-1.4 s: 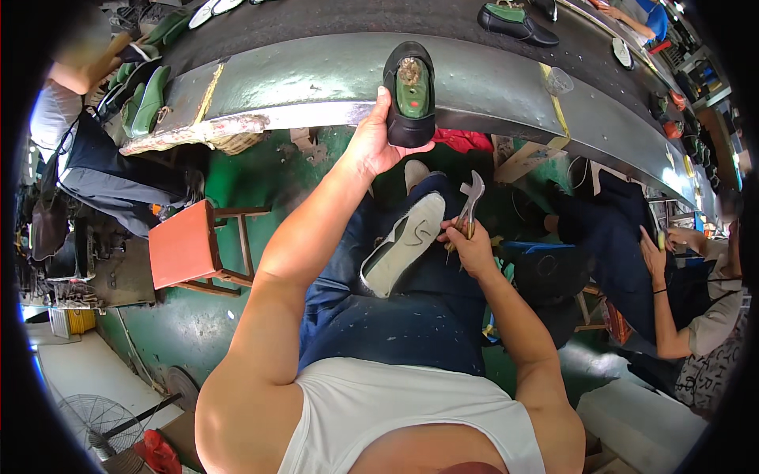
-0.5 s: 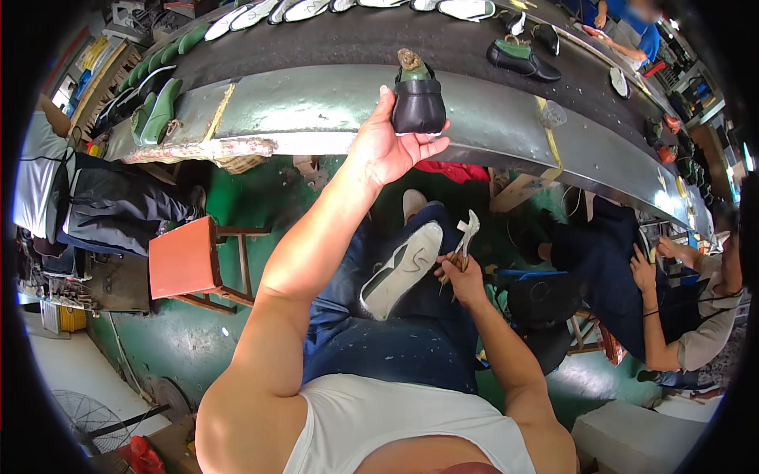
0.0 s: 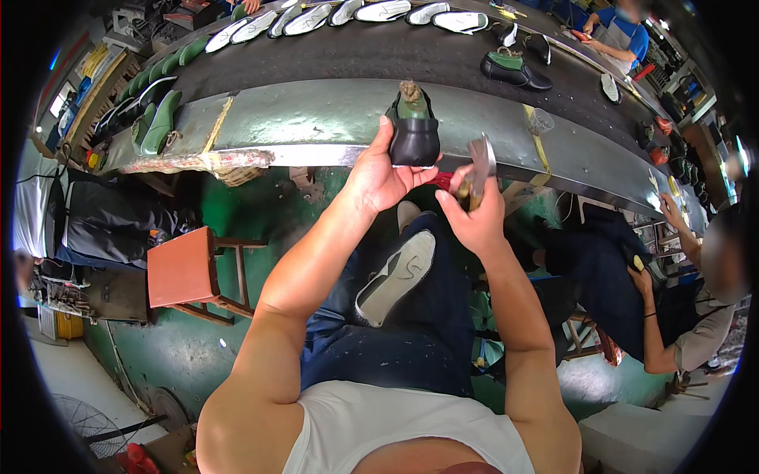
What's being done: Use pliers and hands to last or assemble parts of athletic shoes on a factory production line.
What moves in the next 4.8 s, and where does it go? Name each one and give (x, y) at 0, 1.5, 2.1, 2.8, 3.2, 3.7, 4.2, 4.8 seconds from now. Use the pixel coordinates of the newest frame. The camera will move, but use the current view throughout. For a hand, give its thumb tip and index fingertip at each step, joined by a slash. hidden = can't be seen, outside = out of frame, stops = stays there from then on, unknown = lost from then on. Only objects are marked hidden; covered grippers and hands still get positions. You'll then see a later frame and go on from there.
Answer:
black leather shoe on green last: (413, 126) (423, 91) (407, 55) (376, 199) (358, 242) (380, 202) (427, 178) (417, 165)
metal lasting pliers with yellow handles: (477, 175) (472, 71) (452, 31) (477, 152) (481, 136) (478, 135) (492, 143) (492, 143)
left hand: (379, 117)/(426, 125) (382, 78)/(395, 79) (437, 82)/(373, 48) (332, 177)/(414, 159) (315, 224)/(407, 208) (335, 145)/(385, 140) (363, 140)/(385, 144) (419, 171)/(414, 154)
right hand: (441, 193)/(460, 177) (445, 85)/(450, 84) (430, 40)/(433, 54) (465, 167)/(471, 172) (479, 149)/(498, 145) (467, 149)/(480, 139) (470, 222)/(461, 211) (482, 207)/(458, 201)

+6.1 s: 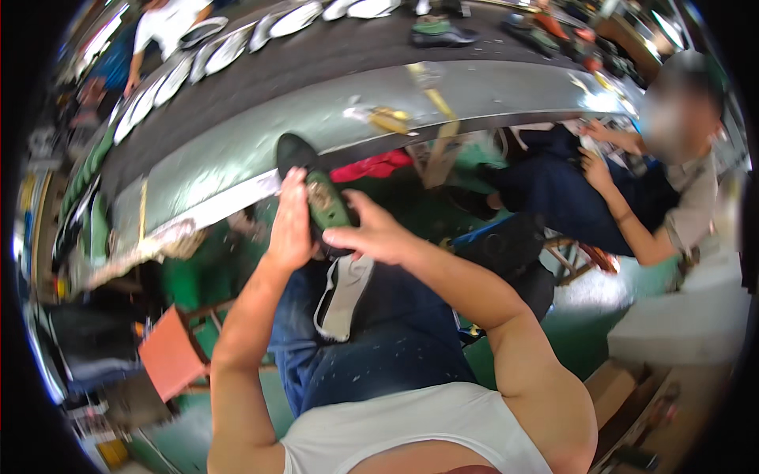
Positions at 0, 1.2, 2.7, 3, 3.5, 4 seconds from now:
black leather shoe on green last: (315, 192) (545, 76) stops
black leather shoe on green last: (343, 294) (351, 270) (355, 278) stops
metal lasting pliers with yellow handles: (382, 117) (394, 112) (368, 272) (374, 281) (380, 235) (373, 292)
left hand: (320, 220)/(306, 178) (351, 269)/(342, 246) (342, 251)/(353, 252) (352, 248)/(354, 251) (367, 255)/(354, 256) (368, 255)/(360, 258)
right hand: (336, 224)/(340, 196) (386, 128)/(400, 106) (376, 288)/(387, 293) (374, 293)/(377, 303) (390, 258)/(397, 270) (398, 306)/(392, 285)

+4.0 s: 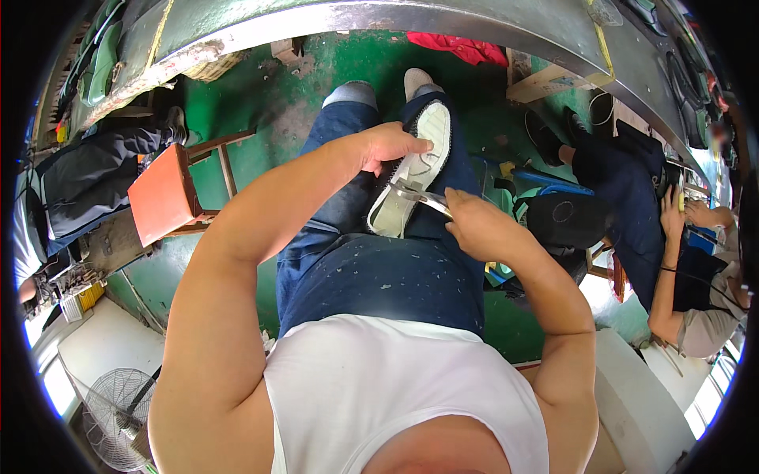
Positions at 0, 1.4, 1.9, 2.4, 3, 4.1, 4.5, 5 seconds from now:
black leather shoe on green last: (410, 168) (411, 162) (406, 157) (418, 38) (421, 43) outside stops
metal lasting pliers with yellow handles: (429, 200) (450, 224) (476, 178) (529, 18) (531, 12) stops
left hand: (434, 148)/(418, 143) (393, 205)/(380, 156) (394, 189)/(385, 148) (363, 10)/(441, 17) (364, 25)/(437, 25) outside outside outside
right hand: (448, 225)/(448, 195) (451, 244)/(455, 250) (471, 188)/(465, 201) (536, 38)/(552, 37) (470, 85)/(467, 65) (626, 2)/(629, 8) (616, 8)/(616, 6) outside/(609, 2)

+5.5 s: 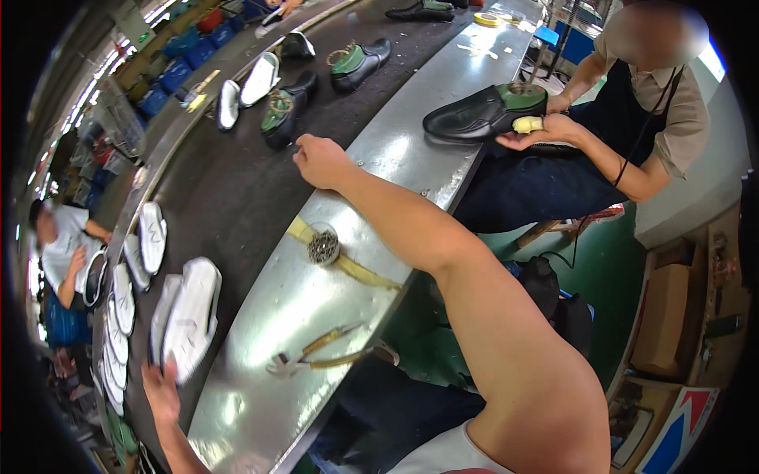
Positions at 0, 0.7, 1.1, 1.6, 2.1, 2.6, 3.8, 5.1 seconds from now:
metal lasting pliers with yellow handles: (318, 353) (298, 354) (371, 410) (429, 457) (428, 456) (401, 450) (407, 445) (386, 437)
black shoe with white underside: (192, 315) (241, 463) outside outside outside outside outside outside
black shoe with white underside: (164, 320) (192, 441) outside outside stops
left hand: (173, 357)/(156, 350) (225, 412)/(193, 395) outside/(198, 451) (380, 473)/(349, 456) (393, 467)/(350, 444) (397, 464)/(349, 433) (360, 456)/(347, 438) (415, 466)/(367, 459)
right hand: (304, 157)/(309, 149) (319, 362)/(314, 334) (394, 427)/(382, 408) (455, 471)/(442, 461) (443, 466)/(437, 464) (427, 462)/(424, 452) (437, 453)/(426, 445) (407, 471)/(395, 438)

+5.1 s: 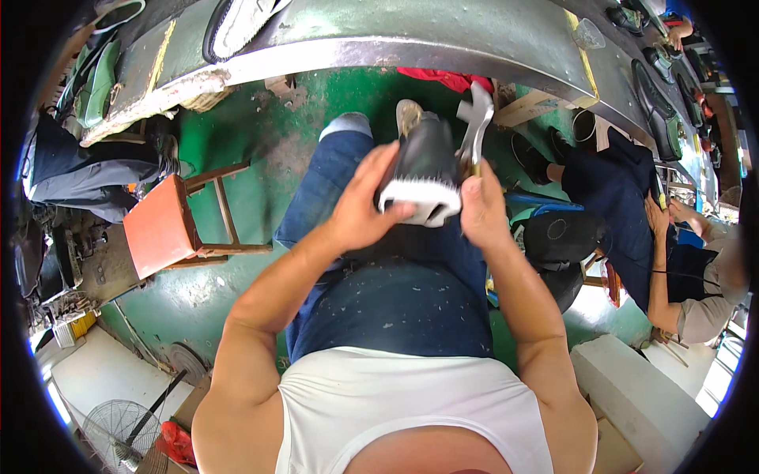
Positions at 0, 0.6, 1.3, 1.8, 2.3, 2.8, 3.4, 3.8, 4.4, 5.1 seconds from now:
metal lasting pliers with yellow handles: (474, 136) (476, 149) (438, 222) (432, 213) (462, 198) (473, 195) (474, 212) (441, 201) (433, 203) (461, 195)
black shoe with white underside: (422, 172) (414, 158) (420, 196) (415, 192) (413, 195) (421, 193) (410, 194) stops
left hand: (409, 208)/(395, 143) (390, 131)/(390, 145) (392, 236)/(391, 183) (386, 188)/(385, 176) (407, 207)/(420, 176) (390, 248)/(379, 183) (424, 167)/(418, 141) (399, 192)/(396, 189) (409, 176)/(400, 153) (407, 184)/(420, 159)
right hand: (456, 181)/(453, 155) (440, 181)/(451, 170) (457, 243)/(454, 217) (455, 235)/(454, 208) (466, 223)/(470, 224) (463, 216)/(465, 220) (466, 242)/(466, 229) (455, 230)/(459, 216) (433, 230)/(436, 227) (463, 201)/(452, 214)

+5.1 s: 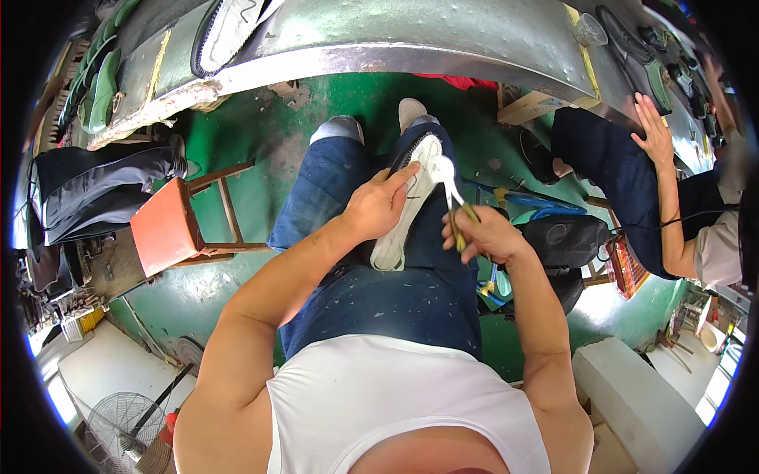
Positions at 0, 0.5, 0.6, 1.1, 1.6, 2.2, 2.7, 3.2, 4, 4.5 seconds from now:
metal lasting pliers with yellow handles: (453, 201) (439, 187) (445, 209) (411, 235) (439, 254) (445, 191) (429, 257) (437, 263) stops
black shoe with white underside: (406, 199) (403, 202) (401, 199) (402, 201) (412, 205) (405, 194) (406, 88) (413, 74) (451, 73) (432, 76)
left hand: (401, 189)/(414, 163) (406, 192)/(393, 161) (406, 191)/(401, 167) (408, 191)/(406, 172) (400, 231)/(389, 191) (395, 222)/(380, 178) (355, 61)/(433, 75) (354, 27)/(425, 32) outside/(489, 31) (478, 7)/(477, 50)
right hand: (456, 208)/(446, 220) (442, 208)/(449, 220) (450, 232)/(457, 238) (425, 254)/(430, 234) (448, 268)/(455, 274) (450, 198)/(445, 214) (438, 245)/(456, 207) (408, 156)/(469, 59) (411, 123)/(498, 48) (403, 145)/(478, 52)

